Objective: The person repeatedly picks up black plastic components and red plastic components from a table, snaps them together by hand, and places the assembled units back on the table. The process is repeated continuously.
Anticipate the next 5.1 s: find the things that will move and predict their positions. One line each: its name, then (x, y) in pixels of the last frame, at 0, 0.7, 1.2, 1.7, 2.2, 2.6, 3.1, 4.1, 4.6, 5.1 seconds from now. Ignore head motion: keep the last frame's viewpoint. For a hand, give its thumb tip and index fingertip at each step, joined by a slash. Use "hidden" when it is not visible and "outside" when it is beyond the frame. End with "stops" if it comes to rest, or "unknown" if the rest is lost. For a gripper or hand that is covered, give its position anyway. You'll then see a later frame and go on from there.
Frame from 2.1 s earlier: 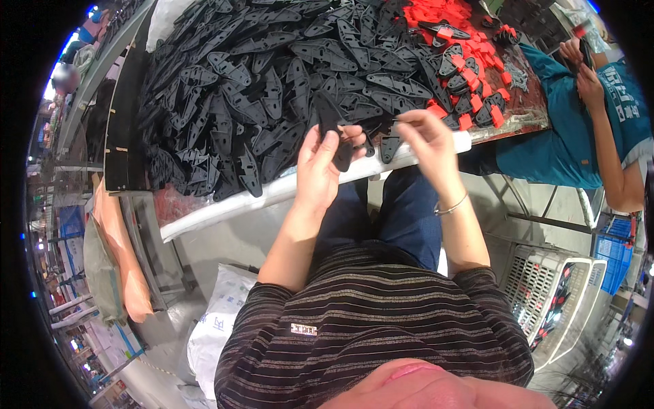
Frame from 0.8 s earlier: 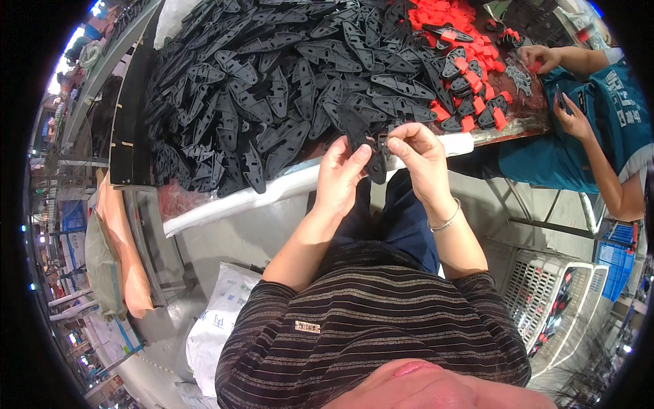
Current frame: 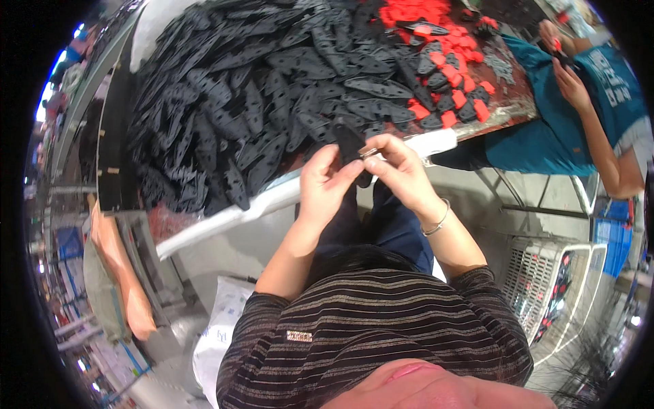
black plastic plate: (354, 152) (370, 193) (372, 206) (349, 137) (330, 125) (345, 133) (332, 159) (351, 154) (334, 137) (332, 142)
red plastic clip: hidden hidden hidden hidden hidden (381, 148) (369, 171) (387, 169) hidden hidden
small metal spring: (368, 153) hidden hidden (359, 146) (338, 135) (358, 134) (347, 162) (364, 158) hidden hidden
left hand: (356, 166)/(355, 153) (340, 135)/(361, 134) (363, 159)/(373, 147) (341, 136)/(357, 129) (324, 127)/(338, 119) (354, 142)/(343, 124) (346, 168)/(338, 142) (366, 163)/(358, 141) (345, 148)/(339, 135) (343, 149)/(338, 134)
right hand: (369, 161)/(366, 152) (377, 144)/(378, 134) (356, 182)/(362, 170) (465, 54)/(468, 36) (470, 53)/(474, 49) (367, 148)/(368, 137) (359, 171)/(367, 162) (377, 167)/(380, 157) (497, 92)/(507, 81) (500, 93)/(501, 90)

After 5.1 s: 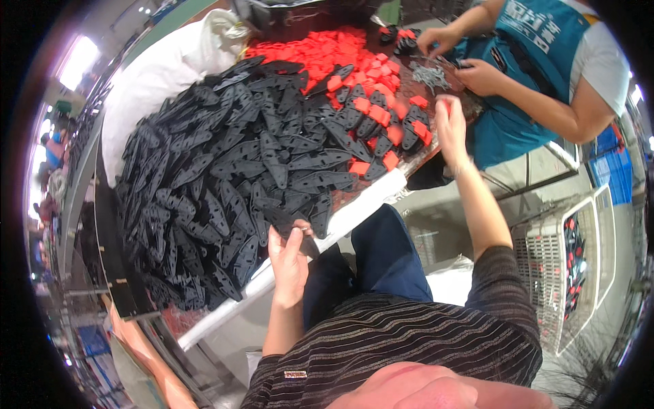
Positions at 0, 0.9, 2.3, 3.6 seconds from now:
black plastic plate: (288, 226) (294, 245) (338, 238) hidden
red plastic clip: hidden (322, 258) (339, 251) hidden
left hand: (299, 230)/(292, 217) (306, 251)/(294, 229) (347, 256)/(328, 221) (290, 226)/(283, 218)
right hand: (435, 106)/(436, 102) (316, 264)/(309, 234) (330, 216)/(324, 220) (330, 233)/(320, 218)

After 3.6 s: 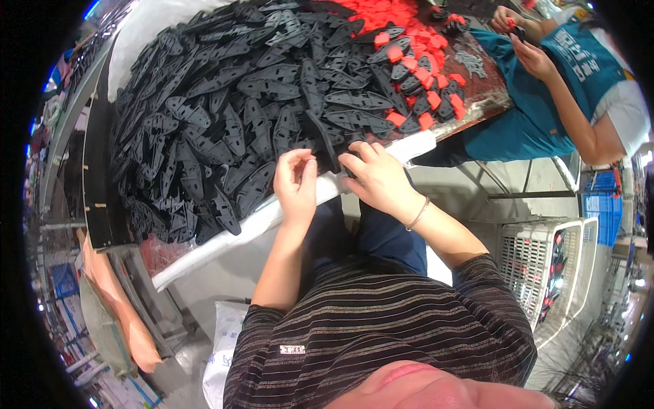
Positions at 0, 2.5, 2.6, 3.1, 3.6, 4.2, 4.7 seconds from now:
black plastic plate: (323, 141) (332, 173) (328, 184) (315, 175) (341, 164) (336, 154) (332, 168)
red plastic clip: hidden hidden hidden hidden hidden (417, 67) (360, 161)
small metal spring: hidden (340, 169) (336, 180) (325, 173) (354, 167) (348, 151) (348, 165)
left hand: (312, 162)/(307, 151) (335, 179)/(333, 170) (330, 188)/(329, 180) (313, 177)/(313, 165) (340, 168)/(342, 153) (331, 152)/(334, 142) (335, 172)/(333, 163)
right hand: (352, 178)/(346, 159) (350, 176)/(350, 170) (344, 186)/(342, 180) (384, 145)/(386, 140) (438, 44)/(441, 39) (409, 72)/(416, 64) (369, 156)/(392, 152)

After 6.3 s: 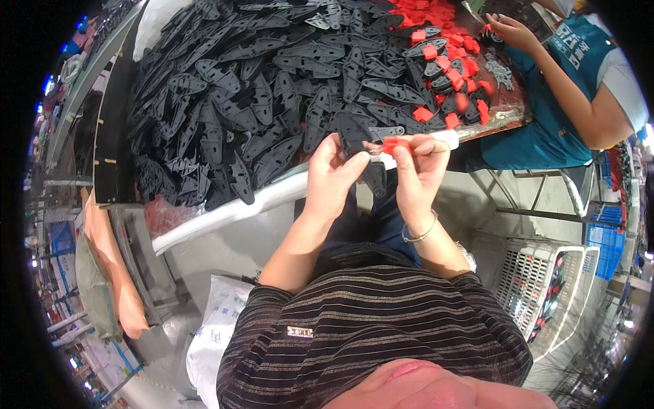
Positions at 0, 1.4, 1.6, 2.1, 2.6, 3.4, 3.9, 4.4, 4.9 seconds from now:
black plastic plate: (361, 152) (376, 165) (370, 164) (364, 83) hidden hidden hidden hidden hidden
red plastic clip: (394, 146) (387, 191) (372, 173) (380, 92) hidden hidden hidden hidden hidden
black plastic plate: hidden hidden hidden hidden hidden (367, 132) (341, 119) (349, 120) (369, 140)
left hand: (365, 154)/(362, 140) (386, 174)/(380, 141) (380, 175)/(375, 144) (348, 123)/(327, 98) (334, 133)/(326, 118) (362, 144)/(361, 130) (339, 132)/(342, 115) (355, 124)/(351, 105) (374, 148)/(376, 141)
right hand: (396, 151)/(419, 149) (380, 143)/(377, 141) (372, 141)/(371, 142) (379, 109)/(386, 88) (381, 138)/(376, 118) (558, 159)/(575, 138) (520, 48)/(507, 37) (555, 95)/(558, 80) (472, 60)/(471, 57)

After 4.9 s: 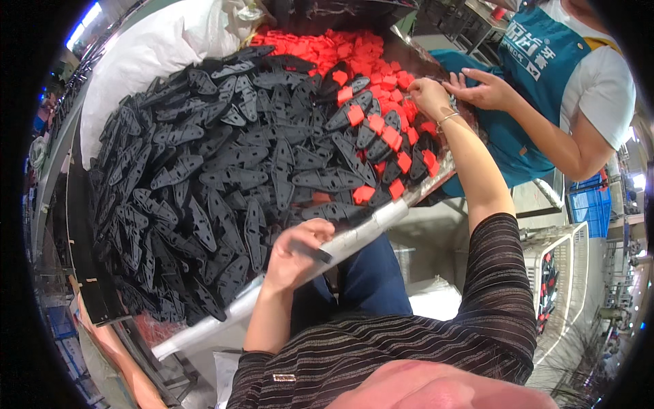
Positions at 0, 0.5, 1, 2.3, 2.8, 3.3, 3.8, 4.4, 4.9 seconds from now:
black plastic plate: (310, 251) (327, 249) (324, 241) (308, 257) (309, 233) (316, 248) (314, 246) (314, 237) (315, 228)
small metal spring: hidden hidden (341, 246) (316, 258) (321, 237) (327, 249) (325, 244) (325, 235) (326, 228)
left hand: (316, 259)/(318, 248) (324, 254)/(336, 241) (333, 253)/(296, 208) (311, 264)/(297, 238) (308, 236)/(303, 214) (314, 246)/(309, 222) (311, 242)/(306, 219) (311, 238)/(308, 215) (312, 228)/(310, 209)
right hand: (412, 95)/(411, 92) (416, 90)/(418, 90) (352, 243)/(354, 238) (321, 264)/(325, 260) (355, 224)/(354, 215) (408, 194)/(408, 190) (391, 193)/(394, 189) (373, 141)/(374, 135) (373, 139)/(374, 135)

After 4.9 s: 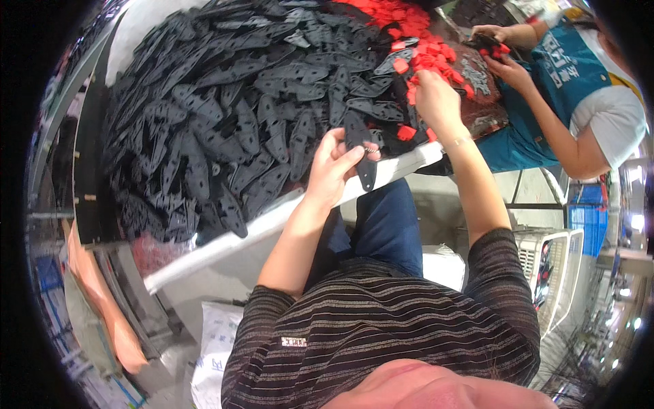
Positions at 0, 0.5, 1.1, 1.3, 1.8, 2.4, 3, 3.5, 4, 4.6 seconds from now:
black plastic plate: (361, 149) (351, 158) (356, 157) (349, 154) (388, 168) (394, 166) (420, 127) (428, 128) (429, 123) (429, 123)
red plastic clip: hidden (391, 155) (385, 161) (379, 164) (404, 186) (398, 181) (432, 130) (439, 134) stops
black plastic plate: hidden hidden hidden hidden hidden hidden hidden hidden (314, 137) (353, 167)
left hand: (359, 146)/(357, 132) (353, 156)/(344, 142) (365, 158)/(349, 140) (361, 160)/(344, 136) (397, 187)/(376, 145) (395, 187)/(380, 155) (362, 158)/(351, 126) (310, 154)/(291, 123) (321, 139)/(317, 125) (354, 148)/(354, 143)
right hand: (418, 87)/(418, 85) (390, 155)/(397, 149) (381, 168)/(387, 166) (372, 171)/(375, 168) (407, 148)/(392, 133) (403, 142)/(394, 142) (418, 142)/(426, 127) (426, 130)/(439, 118) (472, 91)/(474, 92) (462, 90)/(460, 85)

